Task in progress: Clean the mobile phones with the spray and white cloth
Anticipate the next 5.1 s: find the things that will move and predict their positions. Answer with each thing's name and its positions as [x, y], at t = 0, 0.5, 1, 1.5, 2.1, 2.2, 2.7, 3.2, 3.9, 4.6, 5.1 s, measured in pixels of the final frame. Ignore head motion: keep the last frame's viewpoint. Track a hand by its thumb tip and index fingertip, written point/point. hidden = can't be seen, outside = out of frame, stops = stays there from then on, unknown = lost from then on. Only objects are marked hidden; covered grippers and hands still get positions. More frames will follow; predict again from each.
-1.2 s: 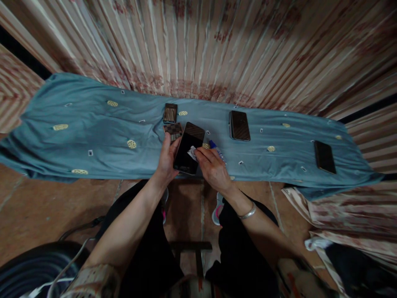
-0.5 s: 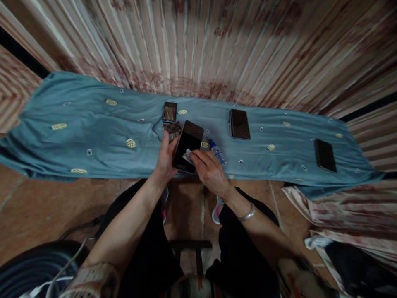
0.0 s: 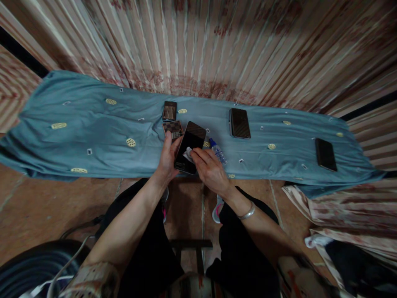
smartphone with pale lavender back: [190, 147] [194, 151] [193, 149] [189, 146] [186, 145] [187, 145] [190, 147] [193, 148] [202, 159] [201, 163] [202, 165]
small white cloth: [189, 154] [191, 150] [182, 157] [178, 164] [195, 150] [203, 150] [205, 153] [207, 151] [206, 139] stops
right hand: [195, 161]/[186, 153] [197, 156]/[189, 149] [189, 168]/[179, 158] [187, 171]/[175, 163] [199, 154]/[192, 149] [203, 149]/[198, 146] [202, 148]/[202, 148] [203, 147]/[203, 147] [210, 146]/[202, 136] stops

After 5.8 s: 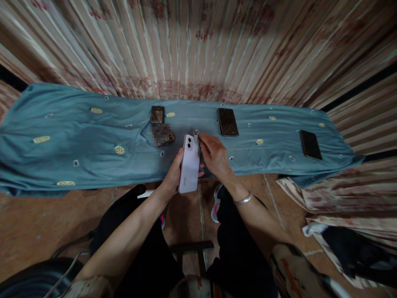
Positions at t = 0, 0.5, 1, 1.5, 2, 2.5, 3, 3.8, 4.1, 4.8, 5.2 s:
small white cloth: [197, 142] [190, 145] [196, 141] [192, 143] [185, 152] [192, 143] [182, 154] [188, 148] [193, 145] [190, 147] [198, 144]
left hand: [183, 146]/[198, 152] [179, 145]/[191, 148] [181, 149]/[196, 150] [183, 150]/[196, 152] [182, 151]/[191, 151] [189, 153]/[199, 152] [182, 149]/[196, 146] [180, 146]/[189, 145] [181, 149]/[194, 149] [180, 146]/[188, 148] [182, 150]/[198, 154]
right hand: [202, 144]/[193, 137] [194, 153]/[184, 148] [201, 146]/[191, 140] [198, 149]/[188, 143] [192, 158]/[182, 152] [198, 149]/[187, 143] [189, 160]/[179, 155] [195, 155]/[184, 151] [197, 150]/[188, 146] [197, 155]/[187, 151] [203, 148]/[193, 145]

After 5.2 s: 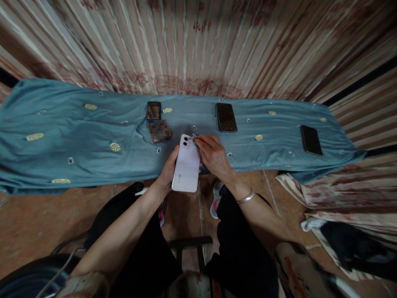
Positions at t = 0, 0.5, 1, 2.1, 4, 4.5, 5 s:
smartphone with pale lavender back: [187, 164] [183, 159] [182, 158] [187, 162] [186, 159] [182, 157] [181, 156]
small white cloth: [195, 140] [187, 147] [184, 152] [183, 151] [177, 159] [175, 163] [173, 166]
left hand: [178, 147]/[195, 151] [175, 141]/[186, 144] [172, 144]/[183, 146] [180, 144]/[188, 145] [178, 145]/[187, 141] [174, 141]/[183, 141] unknown
right hand: [200, 145]/[190, 141] [193, 154]/[184, 151] [191, 160]/[181, 155] [190, 159]/[180, 155] [185, 167]/[175, 161] [183, 169]/[174, 164] [181, 173]/[170, 168]

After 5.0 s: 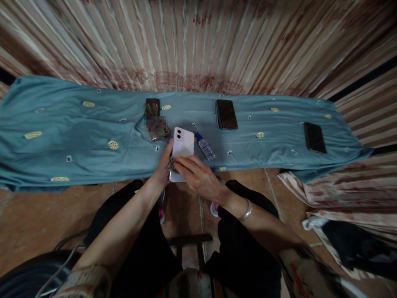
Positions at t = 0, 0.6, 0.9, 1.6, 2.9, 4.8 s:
smartphone with pale lavender back: [181, 154] [179, 152] [179, 151] [180, 153] [173, 149] [174, 149]
small white cloth: [172, 165] [167, 173] [171, 167] [177, 160] [181, 155] [163, 170]
right hand: [180, 172]/[169, 167] [176, 179]/[167, 174] [180, 175]/[169, 170] [186, 167]/[173, 161] [188, 163]/[178, 158] [172, 175]/[160, 170]

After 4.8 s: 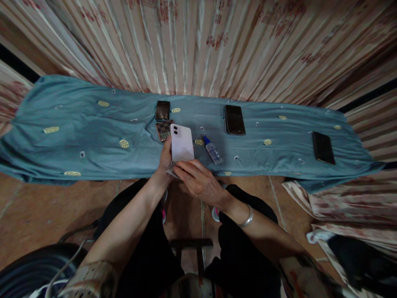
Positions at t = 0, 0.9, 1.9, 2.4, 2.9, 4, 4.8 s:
smartphone with pale lavender back: [182, 151] [185, 153] [194, 163] [195, 164] [192, 161] [182, 148] [185, 147]
small white cloth: [172, 171] [174, 167] [195, 141] [204, 139] [205, 141] [184, 164] [172, 168]
left hand: [171, 136]/[187, 139] [174, 140]/[188, 141] [189, 148]/[196, 145] [195, 146]/[202, 152] [185, 144]/[200, 150] [170, 131]/[188, 135] [174, 131]/[187, 134]
right hand: [180, 176]/[169, 170] [183, 173]/[170, 167] [197, 150]/[188, 144] [208, 141]/[198, 136] [210, 143]/[200, 137] [191, 174]/[181, 167] [177, 175]/[167, 166]

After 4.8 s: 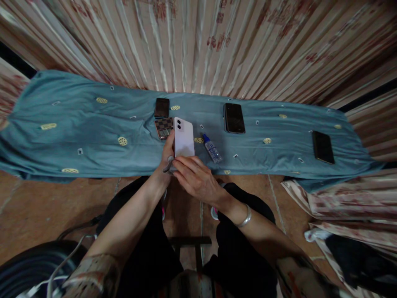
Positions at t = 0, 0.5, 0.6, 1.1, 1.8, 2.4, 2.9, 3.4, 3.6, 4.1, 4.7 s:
smartphone with pale lavender back: [184, 145] [185, 147] [187, 147] [192, 147] [199, 145] [200, 144] [200, 144] [199, 136] [198, 135] [195, 134] [199, 134]
small white cloth: [170, 166] [179, 159] [182, 155] [191, 153] [209, 150] [212, 149] [216, 148] [215, 152] [214, 154] [213, 153] [191, 157]
right hand: [175, 173]/[166, 164] [181, 163]/[178, 146] [183, 160]/[182, 142] [190, 157]/[188, 138] [208, 143]/[204, 140] [210, 140]/[208, 138] [212, 137]/[209, 140] [211, 140]/[208, 141] [212, 144]/[210, 143] [211, 148]/[211, 139] [198, 159]/[188, 149]

